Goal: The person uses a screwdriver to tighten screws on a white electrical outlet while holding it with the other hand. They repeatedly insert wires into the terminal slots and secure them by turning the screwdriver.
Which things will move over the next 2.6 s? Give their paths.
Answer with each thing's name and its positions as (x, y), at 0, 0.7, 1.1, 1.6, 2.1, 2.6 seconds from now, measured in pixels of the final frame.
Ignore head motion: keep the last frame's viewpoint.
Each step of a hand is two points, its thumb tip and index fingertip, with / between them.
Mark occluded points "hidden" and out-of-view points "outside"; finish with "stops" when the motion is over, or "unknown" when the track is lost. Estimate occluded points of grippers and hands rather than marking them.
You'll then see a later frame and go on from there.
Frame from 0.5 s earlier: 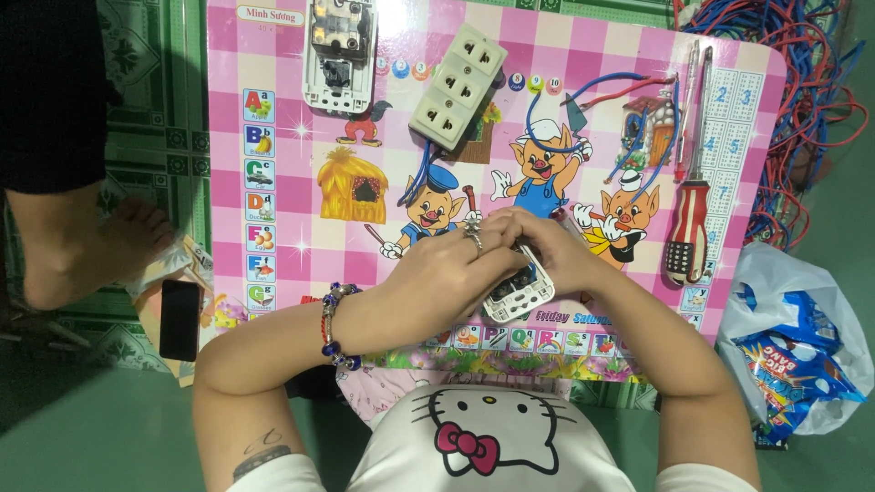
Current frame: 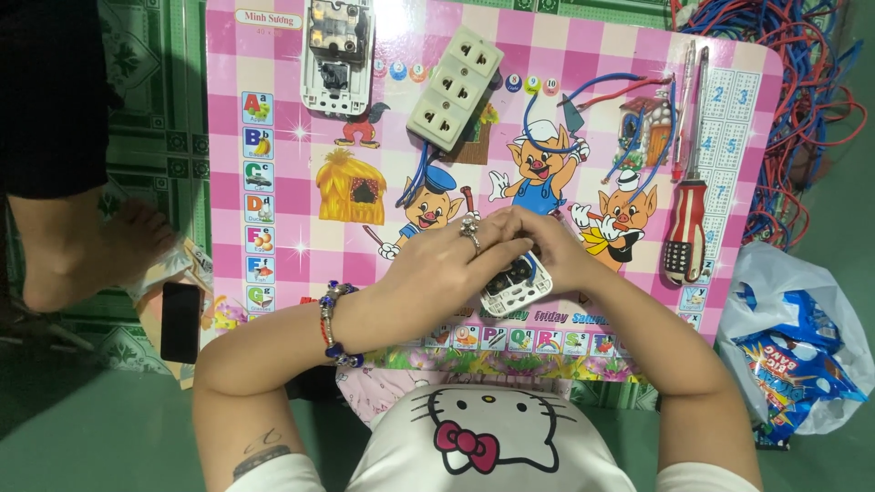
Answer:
white electrical outlet with short blue wire: (515, 283) (504, 252) (498, 252) stops
left hand: (499, 252)/(519, 241) (493, 234)/(512, 230) (495, 229)/(504, 218) (493, 227)/(499, 218) (488, 237)/(503, 227) (487, 233)/(496, 217)
right hand: (500, 283)/(512, 249) (487, 252)/(510, 225) (487, 243)/(508, 223) stops

